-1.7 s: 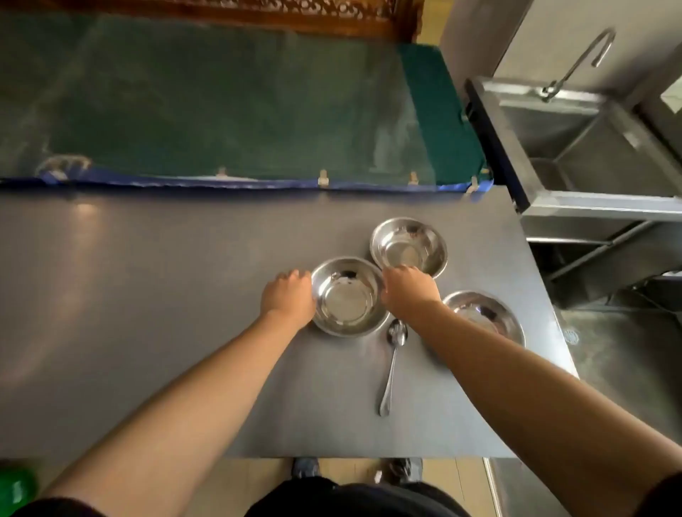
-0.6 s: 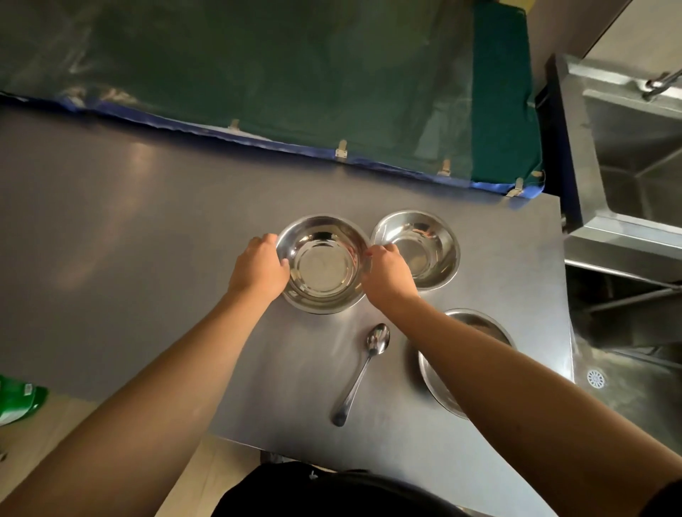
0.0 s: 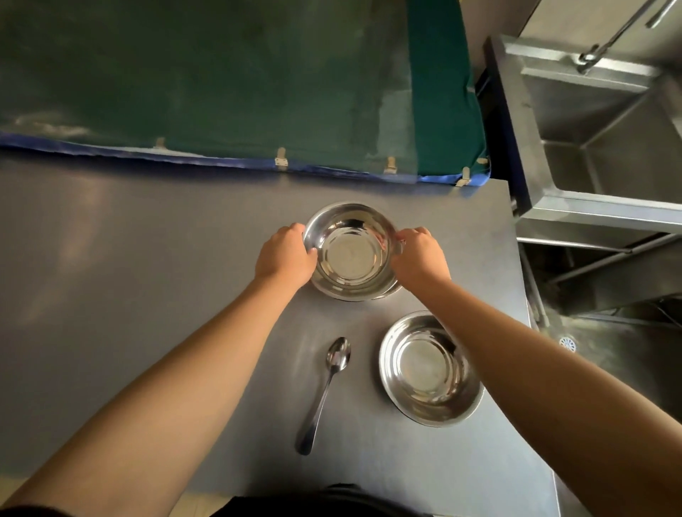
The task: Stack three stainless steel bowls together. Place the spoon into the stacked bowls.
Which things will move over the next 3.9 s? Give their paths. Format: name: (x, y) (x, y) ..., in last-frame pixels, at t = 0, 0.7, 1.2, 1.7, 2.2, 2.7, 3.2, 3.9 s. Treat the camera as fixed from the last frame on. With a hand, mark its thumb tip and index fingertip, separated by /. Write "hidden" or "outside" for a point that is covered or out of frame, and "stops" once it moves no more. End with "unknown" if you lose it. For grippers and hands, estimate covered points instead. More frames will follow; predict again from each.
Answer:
stainless steel bowl: (352, 252) (367, 257) (366, 260) (384, 273) (434, 333) (439, 369) (431, 368) (423, 366)
left hand: (311, 246)/(304, 237) (320, 259)/(322, 243) (319, 260)/(332, 250) (330, 273)/(347, 256) (379, 322)/(387, 304) (389, 352)/(398, 337) (387, 348)/(389, 335) (334, 384)/(320, 373)
right hand: (401, 248)/(398, 239) (415, 252)/(406, 253) (416, 266)/(410, 255) (442, 282)/(439, 274) (493, 345)/(496, 327) (493, 382)/(495, 366) (482, 386)/(485, 364) (469, 385)/(479, 367)

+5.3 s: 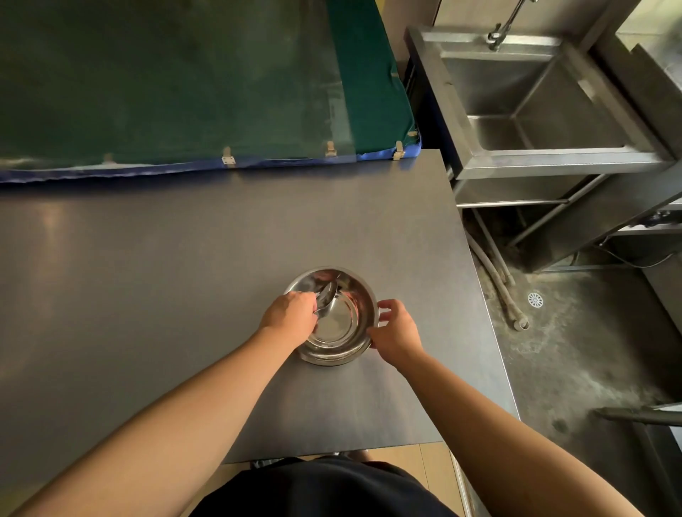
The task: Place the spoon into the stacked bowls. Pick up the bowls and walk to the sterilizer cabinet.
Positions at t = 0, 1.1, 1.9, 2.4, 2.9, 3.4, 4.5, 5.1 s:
stainless steel bowl: (332, 317) (321, 305) (320, 297) (425, 316) outside hidden hidden hidden
metal spoon: (319, 306) (299, 319) (276, 322) (386, 383) outside hidden hidden hidden
left hand: (313, 310)/(312, 308) (271, 298)/(278, 283) (263, 288)/(270, 266) (349, 281)/(366, 261) outside unknown
right hand: (370, 333)/(377, 309) (362, 317)/(372, 295) (365, 323)/(373, 303) (519, 373)/(529, 349) outside unknown

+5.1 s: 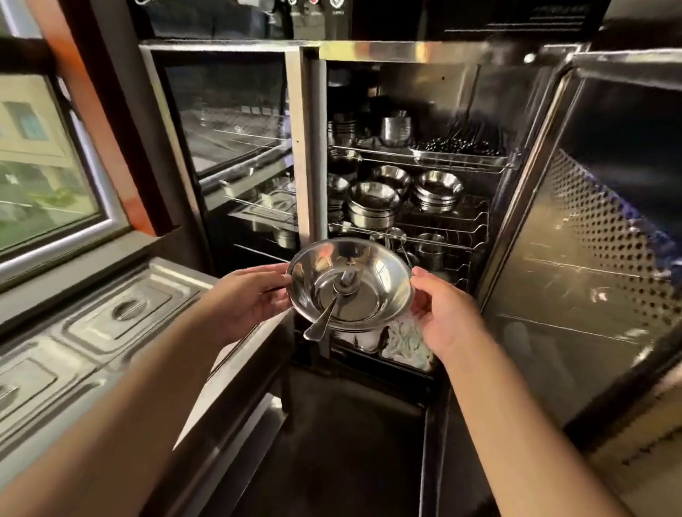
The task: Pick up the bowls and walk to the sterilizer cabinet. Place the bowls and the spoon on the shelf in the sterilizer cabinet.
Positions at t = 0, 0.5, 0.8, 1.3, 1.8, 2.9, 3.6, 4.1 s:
stainless steel bowl: (350, 284) (397, 223) (416, 210) (440, 219) (446, 226) stops
metal spoon: (334, 302) (380, 228) (397, 214) (425, 219) (436, 227) (438, 232) (440, 222) (411, 238)
left hand: (289, 283)/(302, 270) (352, 212)/(361, 207) (377, 198)/(382, 191) (412, 199)/(414, 201) (424, 210)/(425, 214) (400, 241)/(401, 228) (394, 251)/(393, 230) (385, 254)/(391, 231)
right hand: (406, 280)/(407, 270) (432, 218)/(437, 215) (448, 206)/(453, 203) (461, 211)/(471, 213) (469, 216)/(473, 220) (437, 222)/(444, 223) (442, 229)/(446, 229) (417, 243)/(416, 247)

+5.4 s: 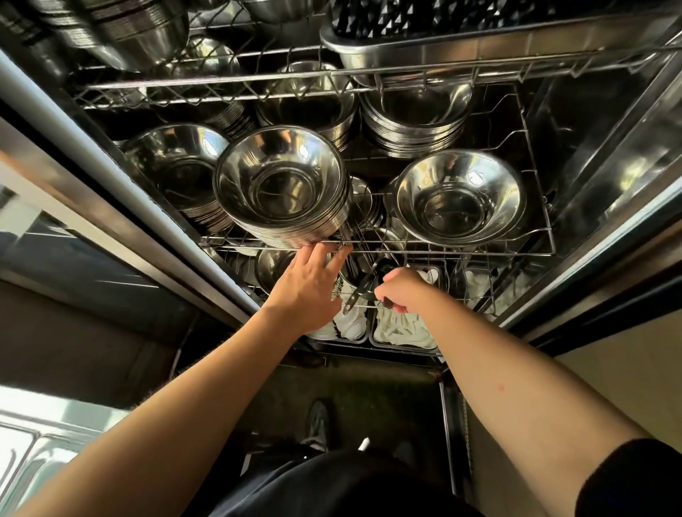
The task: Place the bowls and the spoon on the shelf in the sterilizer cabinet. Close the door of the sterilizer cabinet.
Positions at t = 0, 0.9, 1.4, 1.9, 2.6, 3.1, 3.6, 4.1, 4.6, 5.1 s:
stainless steel bowl: (459, 198) (459, 198) (453, 198) (433, 202) (410, 204) stops
left hand: (341, 295)/(346, 238) (396, 250)/(385, 213) (437, 248)/(413, 189) (414, 245)/(387, 197) (394, 247)/(377, 204) (425, 253)/(380, 202) (415, 251)/(377, 199) (388, 254)/(370, 212) (370, 404)/(374, 373) unknown
right hand: (383, 300)/(381, 291) (425, 256)/(426, 248) (447, 256)/(509, 186) (433, 256)/(482, 191) (412, 255)/(462, 186) (456, 191)/(452, 163) (470, 195)/(456, 183) (469, 208)/(470, 178) (527, 425)/(533, 414) unknown

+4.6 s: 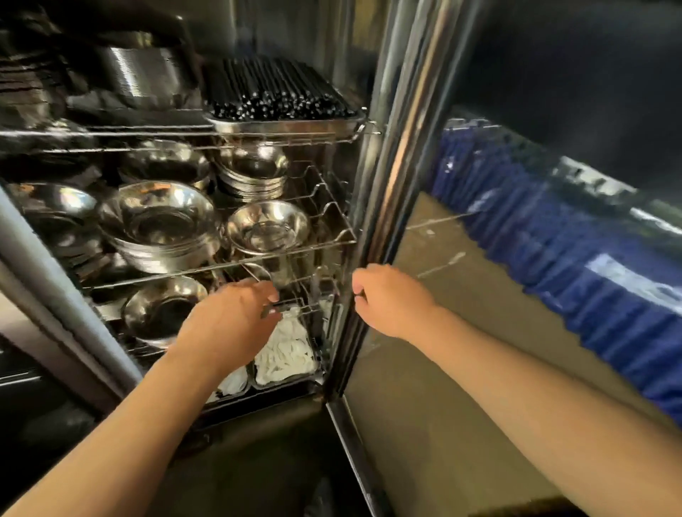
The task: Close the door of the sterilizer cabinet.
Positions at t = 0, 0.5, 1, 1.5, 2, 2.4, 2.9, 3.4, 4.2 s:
glass sterilizer cabinet door: (533, 288) (533, 288) (465, 318) (457, 355) (380, 374) (312, 323) (270, 260) (267, 228) (255, 200)
left hand: (281, 309)/(278, 298) outside unknown
right hand: (359, 292)/(362, 291) outside outside outside outside unknown

